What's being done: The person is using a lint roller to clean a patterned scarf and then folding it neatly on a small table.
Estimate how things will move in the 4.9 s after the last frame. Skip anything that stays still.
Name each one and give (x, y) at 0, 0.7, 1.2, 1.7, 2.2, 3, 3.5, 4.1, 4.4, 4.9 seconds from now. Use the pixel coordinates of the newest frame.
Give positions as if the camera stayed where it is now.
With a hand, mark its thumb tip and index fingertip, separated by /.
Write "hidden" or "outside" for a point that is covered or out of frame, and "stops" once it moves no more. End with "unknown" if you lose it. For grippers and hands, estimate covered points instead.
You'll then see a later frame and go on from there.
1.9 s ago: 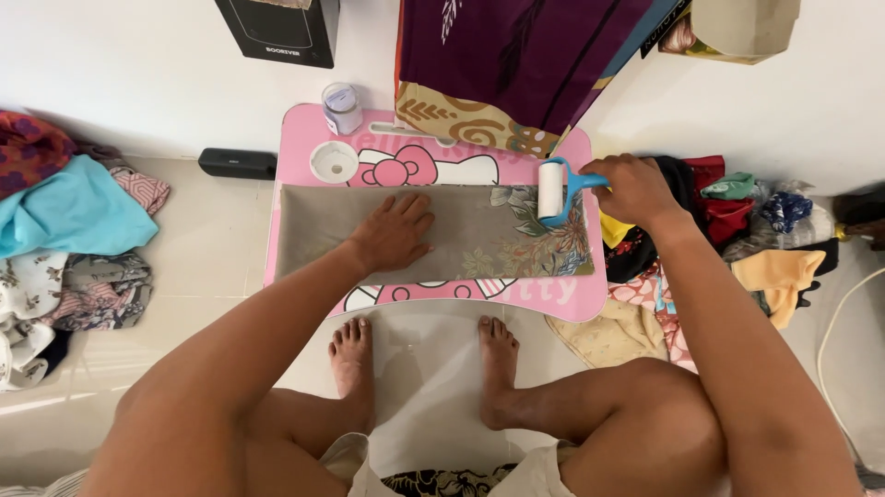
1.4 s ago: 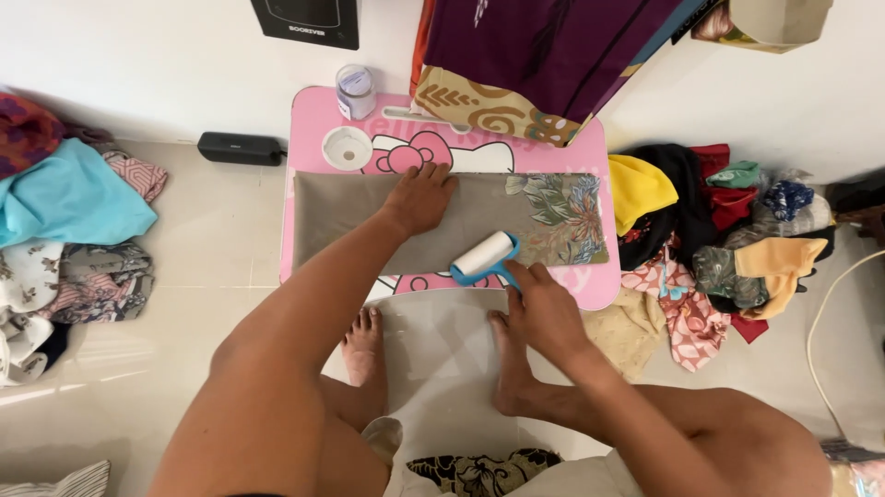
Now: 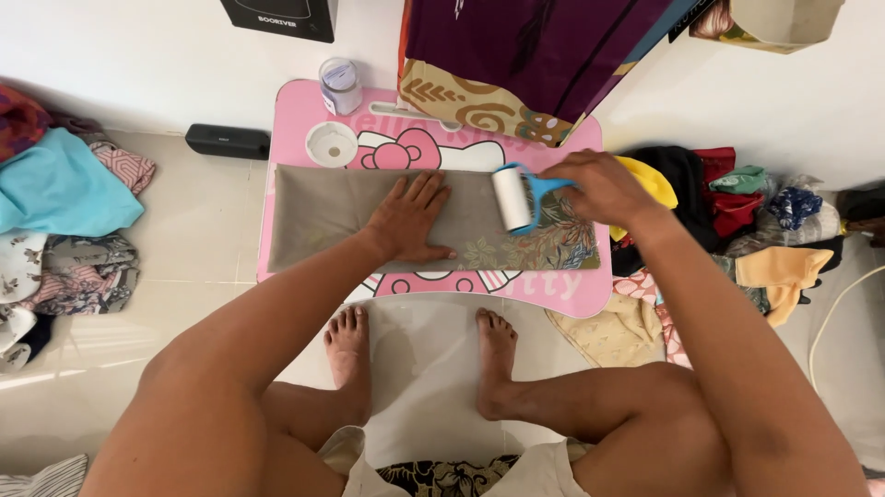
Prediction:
blue lint roller: (527, 195) (487, 206) (584, 200) (569, 206) (557, 194) (518, 263) (519, 205) (597, 235) (602, 238) (578, 191)
right hand: (565, 188)/(542, 180) (524, 202)/(498, 191) (625, 217)/(606, 196) (577, 232)/(580, 219) (580, 210)/(580, 191) (526, 289)/(530, 274) (555, 215)/(543, 190) (637, 238)/(623, 225) (640, 263)/(631, 237) (584, 216)/(590, 200)

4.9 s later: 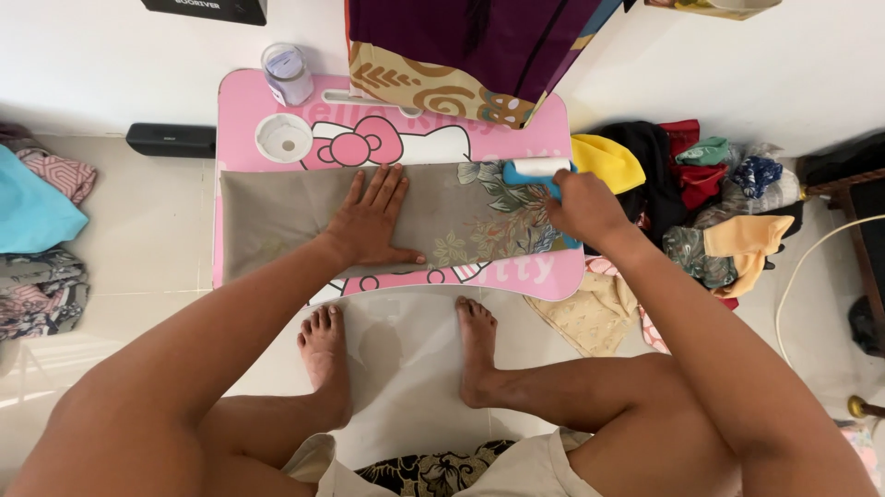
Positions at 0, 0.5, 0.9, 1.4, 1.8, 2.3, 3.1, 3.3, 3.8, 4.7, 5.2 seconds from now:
blue lint roller: (542, 175) (496, 216) (474, 165) (453, 196) (540, 155) (472, 181) (540, 215) (530, 193) (527, 165) stops
right hand: (550, 200)/(555, 184) (517, 236)/(516, 220) (484, 191)/(491, 178) (493, 181)/(465, 178) (572, 144)/(553, 139) (507, 165)/(480, 164) (572, 233)/(560, 214) (542, 220)/(541, 201) (536, 191)/(537, 173) (530, 195)/(536, 185) (530, 195)/(535, 186)

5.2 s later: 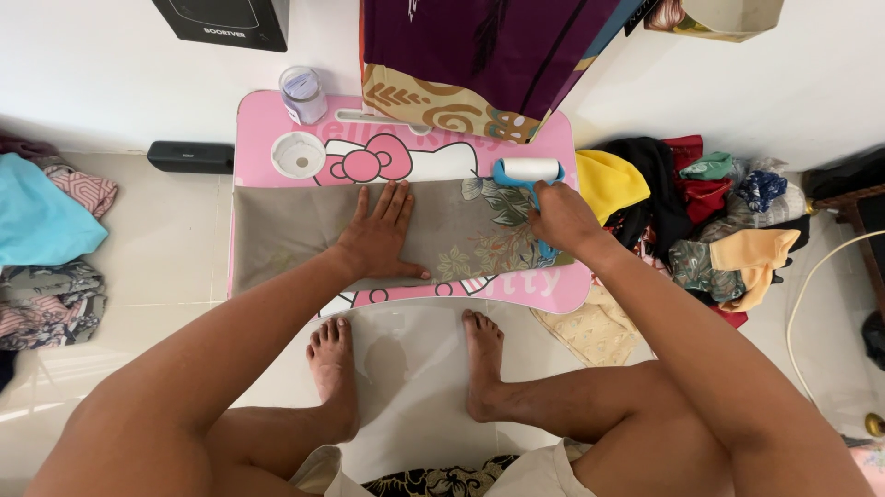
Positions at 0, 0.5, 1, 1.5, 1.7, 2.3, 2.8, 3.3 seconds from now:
blue lint roller: (530, 179) (543, 168) (477, 213) (462, 220) (484, 239) (476, 225) (554, 200) (491, 198)
right hand: (536, 211)/(541, 202) (549, 195)/(556, 175) (485, 244)/(490, 232) (502, 214)/(479, 201) (528, 242)/(507, 229) (512, 222)/(493, 212) (596, 199)/(577, 189) (530, 192)/(512, 183)

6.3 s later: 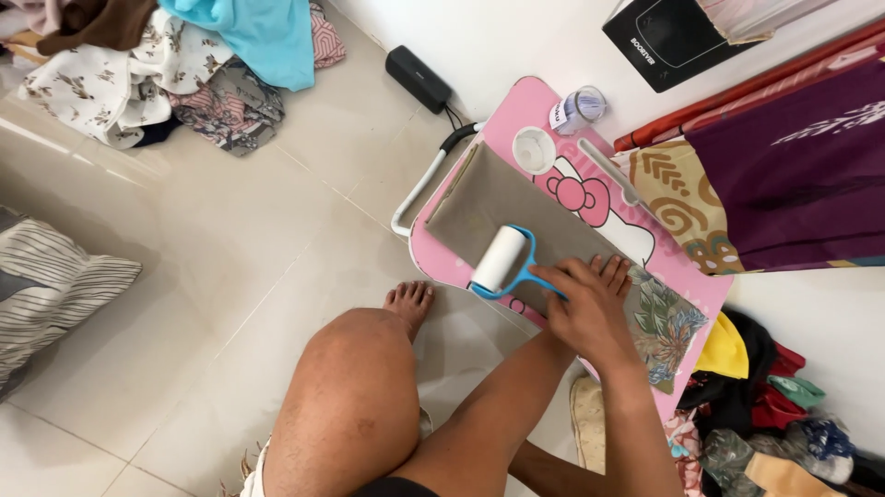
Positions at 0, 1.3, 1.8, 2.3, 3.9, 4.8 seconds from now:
blue lint roller: (513, 266) (472, 161) (581, 241) (488, 160) (495, 241) (597, 306)
left hand: (588, 272)/(606, 251) (619, 336)/(622, 301) (619, 337)/(621, 277) (622, 335)/(624, 285) (626, 341)/(637, 283) (520, 252)/(512, 196)
right hand: (548, 297)/(527, 275) (512, 185)/(490, 164) (622, 268)/(602, 244) (527, 175)/(507, 160) (530, 270)/(506, 247) (632, 333)/(616, 314)

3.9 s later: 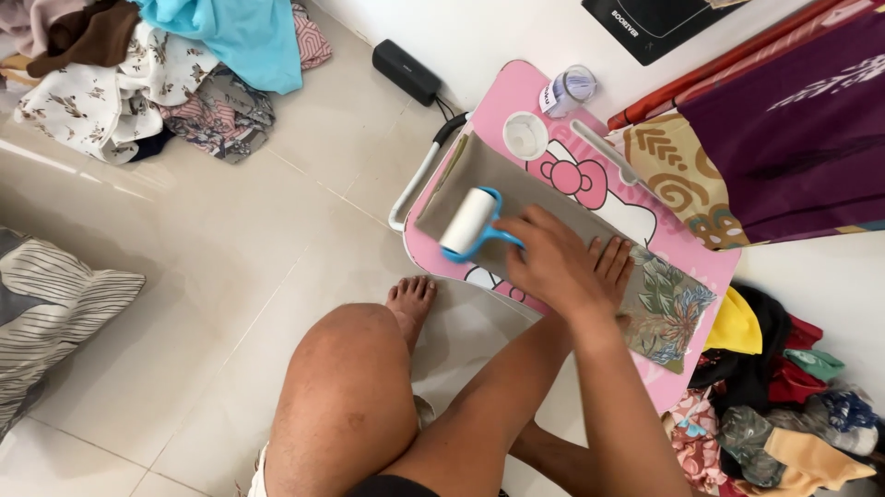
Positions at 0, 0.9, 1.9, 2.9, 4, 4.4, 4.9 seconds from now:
blue lint roller: (480, 228) (600, 288) (691, 281) (746, 365) outside outside outside
grey floral scarf: (560, 244) (560, 244) (560, 244) (560, 244) (560, 244) (560, 244) (551, 271)
left hand: (627, 316)/(632, 258) (511, 238)/(498, 184) (515, 237)/(501, 181) (512, 237)/(499, 180) (503, 230)/(500, 173) (498, 202)/(503, 161) (474, 177)/(479, 159)
right hand: (516, 252)/(491, 232) (626, 305)/(609, 288) (719, 293)/(702, 279) (770, 381)/(755, 365) outside outside (702, 313)/(707, 292)

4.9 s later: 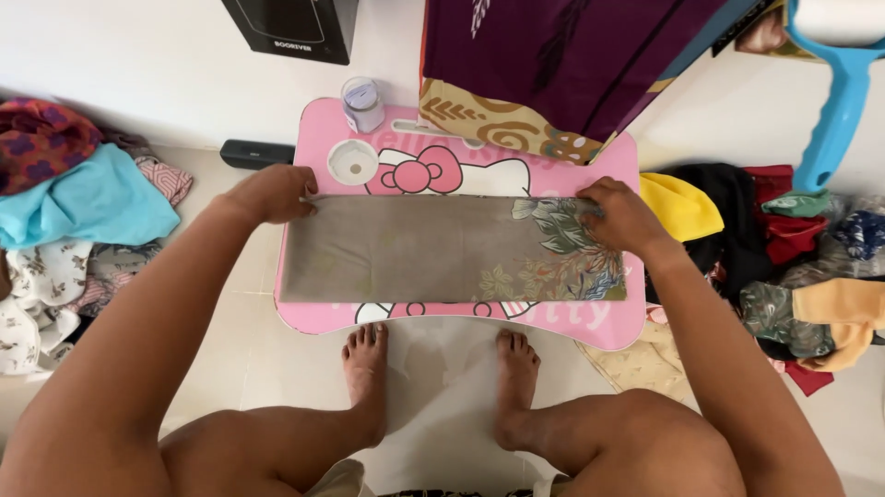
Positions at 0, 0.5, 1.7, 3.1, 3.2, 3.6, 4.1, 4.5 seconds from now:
blue lint roller: (846, 58) (846, 58) (846, 58) (844, 67) (831, 56) (750, 103) (349, 289) (237, 267)
grey floral scarf: (455, 248) (454, 245) (449, 229) stops
left hand: (310, 212)/(311, 192) (298, 202)/(300, 190) (291, 277)/(281, 267) (507, 336)/(479, 279) (507, 335)/(479, 279) (487, 316)/(463, 260) (459, 294)/(455, 267) (486, 306)/(467, 266)
right hand: (585, 221)/(581, 198) (602, 215)/(602, 204) (615, 286)/(602, 273) (778, 117)/(847, 78) (782, 109)/(835, 64) (779, 153)/(799, 107) (425, 269)/(406, 260) (311, 252)/(291, 246)

